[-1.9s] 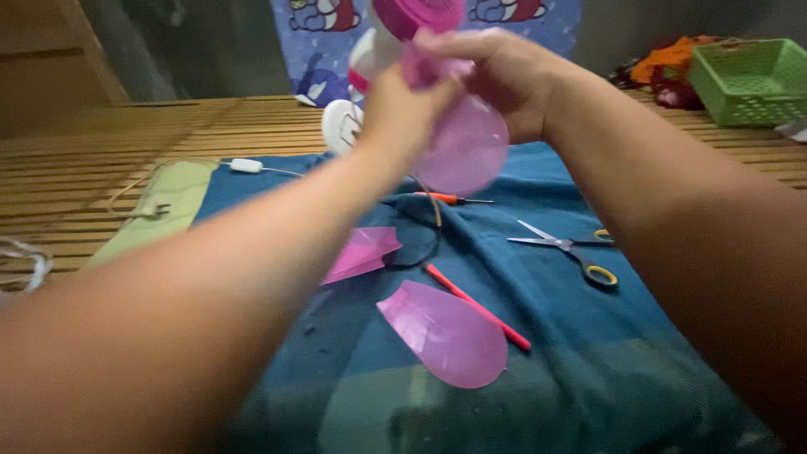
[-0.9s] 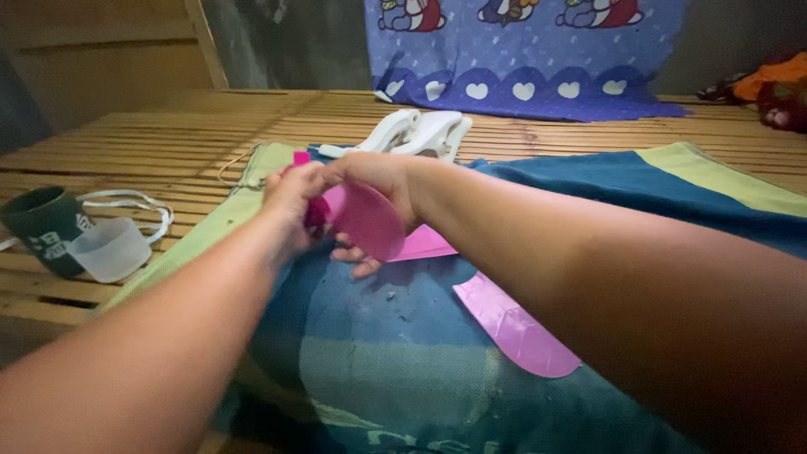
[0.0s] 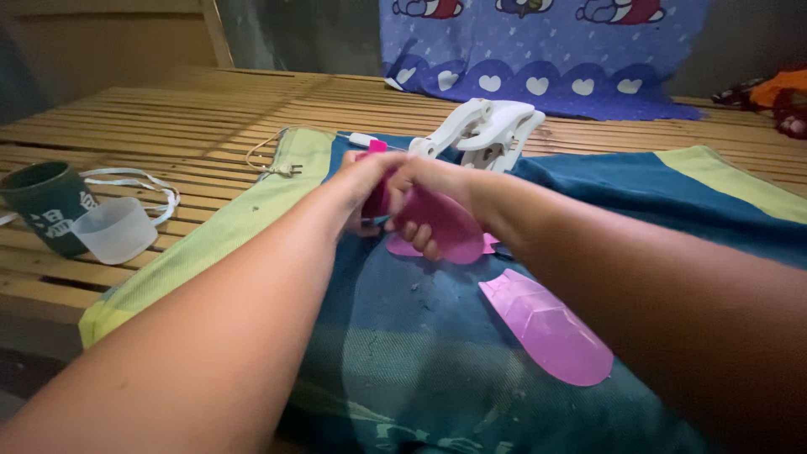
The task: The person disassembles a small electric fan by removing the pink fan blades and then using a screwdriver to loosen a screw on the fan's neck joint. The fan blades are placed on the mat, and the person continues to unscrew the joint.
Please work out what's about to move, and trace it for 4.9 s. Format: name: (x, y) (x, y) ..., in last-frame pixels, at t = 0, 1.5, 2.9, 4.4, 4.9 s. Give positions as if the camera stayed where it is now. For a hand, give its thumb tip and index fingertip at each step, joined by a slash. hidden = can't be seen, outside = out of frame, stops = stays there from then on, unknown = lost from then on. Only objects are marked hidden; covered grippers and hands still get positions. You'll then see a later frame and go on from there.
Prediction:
pink and white clip fan: (410, 158) (410, 165) (397, 164) (573, 39) (584, 157)
pink fan blade: (444, 224) (397, 221) (555, 235) (578, 265) (578, 265)
pink fan blade: (406, 246) (406, 246) (406, 246) (461, 147) (508, 355)
left hand: (404, 155)/(382, 164) (385, 152)/(397, 176) (366, 147)/(384, 189) (430, 166)/(423, 163) (454, 366)/(500, 316)
right hand: (392, 208)/(394, 226) (346, 208)/(355, 222) (492, 221)/(517, 200) (606, 46)/(592, 23) (597, 201)/(596, 159)

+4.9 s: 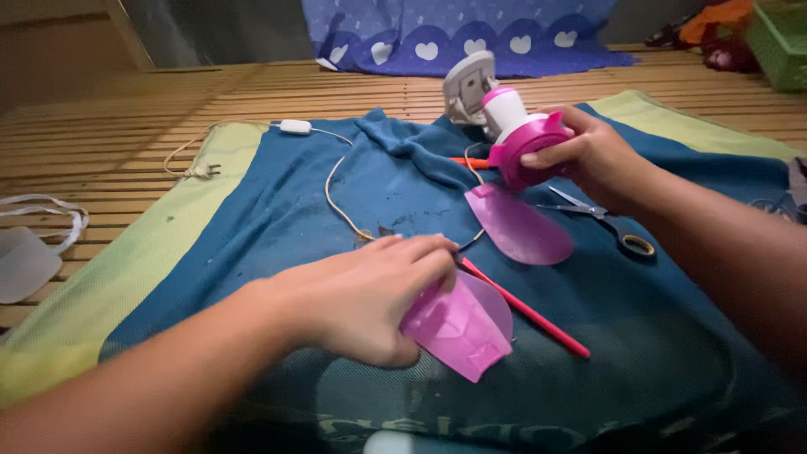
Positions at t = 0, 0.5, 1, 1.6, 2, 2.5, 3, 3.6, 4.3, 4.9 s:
pink and white clip fan: (504, 120) (560, 126) (551, 123) (551, 123) (551, 123) (551, 123) (551, 123) (551, 123) (573, 69) (448, 68)
pink fan blade: (520, 227) (520, 227) (493, 187) (327, 216) (291, 185) stops
pink fan blade: (454, 328) (456, 255) (326, 211) (343, 240) (259, 197) stops
pink fan blade: (489, 306) (365, 313) (366, 251) (349, 277) (241, 214) stops
fan power cord with switch: (347, 221) (347, 221) (347, 221) (347, 221) (350, 211) (473, 101) (437, 109) (407, 134) (275, 170) (261, 164)
left hand: (405, 348)/(445, 290) (424, 307)/(418, 227) (311, 197)/(335, 211) (333, 206)/(323, 195) (211, 168)/(199, 185) (99, 206)/(90, 209) (249, 140)/(245, 125) (363, 91)/(369, 104) (220, 113)/(232, 125) (206, 15)/(236, 50)
right hand: (529, 163)/(525, 121) (573, 172)/(591, 110) (509, 196)/(516, 190) (391, 189)/(386, 199) (384, 219)/(392, 216) (559, 112)/(566, 106) (482, 111)/(477, 110) (477, 57)/(493, 64) (556, 89)/(546, 92) (484, 139)/(467, 83)

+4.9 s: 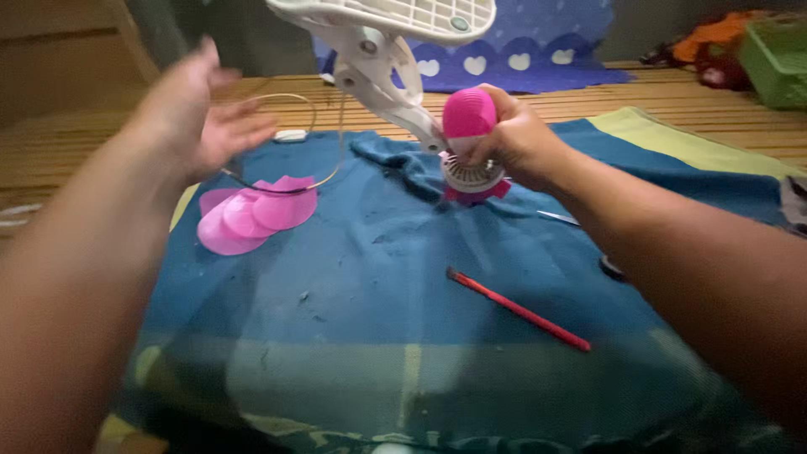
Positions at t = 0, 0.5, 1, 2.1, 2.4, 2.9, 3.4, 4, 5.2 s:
pink and white clip fan: (422, 107) (354, 213) (422, 218) (454, 236) (444, 237) (449, 236) (460, 228) (450, 188) (438, 206)
red brush: (520, 310) (520, 310) (520, 310) (586, 174) (546, 193) (555, 211) (669, 165) (540, 197) (545, 219)
left hand: (206, 49)/(237, 78) (257, 123)/(360, 184) (386, 197)/(426, 178) (402, 231)/(419, 199) (399, 224)/(425, 197) (397, 225)/(421, 197) (425, 202)/(365, 191) (456, 261)/(350, 111) (462, 230)/(427, 193)
right hand: (475, 164)/(458, 109) (437, 166)/(418, 126) (530, 194)/(541, 202) (553, 155)/(542, 156) (519, 173)/(515, 180) (525, 183)/(521, 197) (645, 147)/(638, 158) (558, 213)/(525, 182) (512, 203)/(501, 190)

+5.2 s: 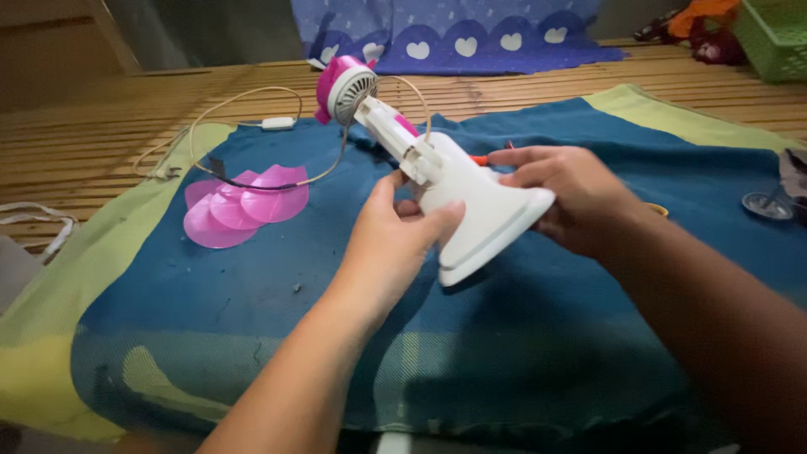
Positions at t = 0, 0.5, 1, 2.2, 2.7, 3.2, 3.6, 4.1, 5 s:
pink and white clip fan: (426, 170) (473, 136) (504, 145) (333, 196) (351, 221) (359, 221) (372, 186) (442, 209) (445, 207)
orange screwdriver: (480, 160) (480, 160) (480, 160) (480, 160) (480, 160) (552, 103) (627, 44) (604, 99) (556, 131)
fan power cord with switch: (227, 179) (227, 179) hidden (357, 124) stops
left hand: (452, 204)/(416, 169) (289, 114)/(323, 119) unknown
right hand: (503, 176)/(491, 165) (568, 167)/(558, 150) (587, 162)/(570, 166) (608, 231)/(628, 215) (525, 190)/(542, 182) (448, 164)/(447, 160) (602, 59)/(627, 40) (610, 104)/(647, 55) (536, 137)/(581, 98)

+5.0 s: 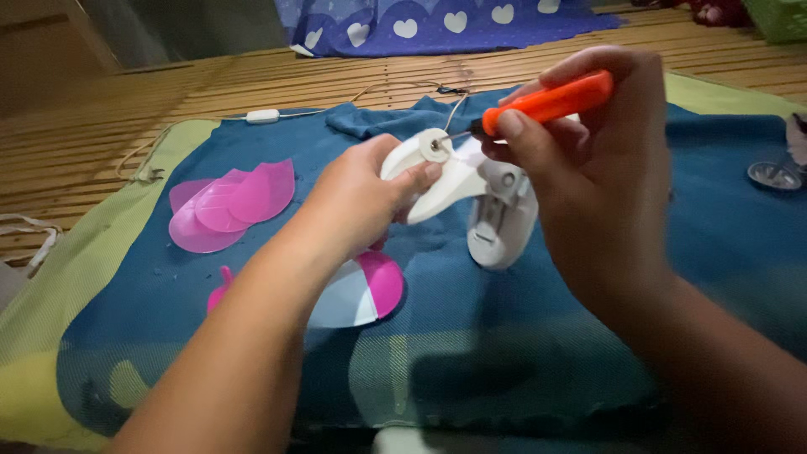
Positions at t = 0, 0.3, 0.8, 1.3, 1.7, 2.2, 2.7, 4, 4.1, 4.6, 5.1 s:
pink and white clip fan: (429, 195) (408, 186) (406, 184) (406, 188) (405, 194) (408, 191) (411, 172) stops
orange screwdriver: (530, 108) (505, 151) (470, 154) (466, 143) (469, 149) (487, 143) (460, 138) (504, 171) (495, 166) (456, 149) (504, 153)
left hand: (436, 171)/(410, 187) (409, 164)/(386, 163) (406, 170)/(388, 153) (404, 168)/(391, 158) (436, 178)/(389, 167) (434, 178)/(390, 165) (441, 186)/(386, 161) (441, 188)/(379, 164) (442, 188)/(380, 161) (437, 187)/(376, 153) (433, 188)/(371, 157)
right hand: (514, 116)/(561, 69) (483, 156)/(507, 131) (469, 161)/(481, 174) (454, 141)/(477, 163) (459, 152)/(482, 169) (478, 160)/(503, 147) (467, 137)/(495, 151) (487, 130)/(484, 159) (488, 130)/(477, 154) (454, 150)/(475, 166) (484, 118)/(466, 152)

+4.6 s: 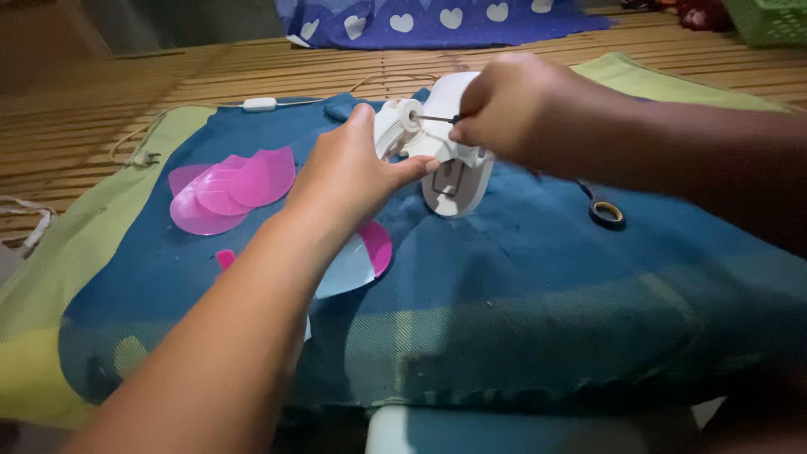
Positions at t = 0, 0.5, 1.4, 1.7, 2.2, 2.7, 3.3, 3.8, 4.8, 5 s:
pink and white clip fan: (406, 151) (408, 150) (415, 154) (412, 153) (420, 153) (424, 155) (415, 156) (425, 167) stops
orange screwdriver: (456, 120) (501, 125) (496, 154) (500, 154) (508, 141) (500, 131) (490, 137) (495, 127) (497, 137) (498, 143)
left hand: (434, 168)/(374, 134) (430, 169)/(368, 138) (437, 173)/(379, 140) (438, 170)/(380, 137) (441, 173)/(381, 143) (441, 173)/(380, 141) (443, 171)/(381, 138) (410, 124)/(381, 142) (418, 124)/(400, 98) (419, 123)/(412, 117)
right hand: (452, 130)/(472, 147) (481, 98)/(464, 132) (476, 128)/(467, 176) (492, 131)/(485, 158) (495, 131)/(496, 157) (494, 117)/(526, 155) (510, 174)/(506, 160) (502, 116)/(517, 156) (489, 153)/(512, 151) (509, 150)/(520, 168)

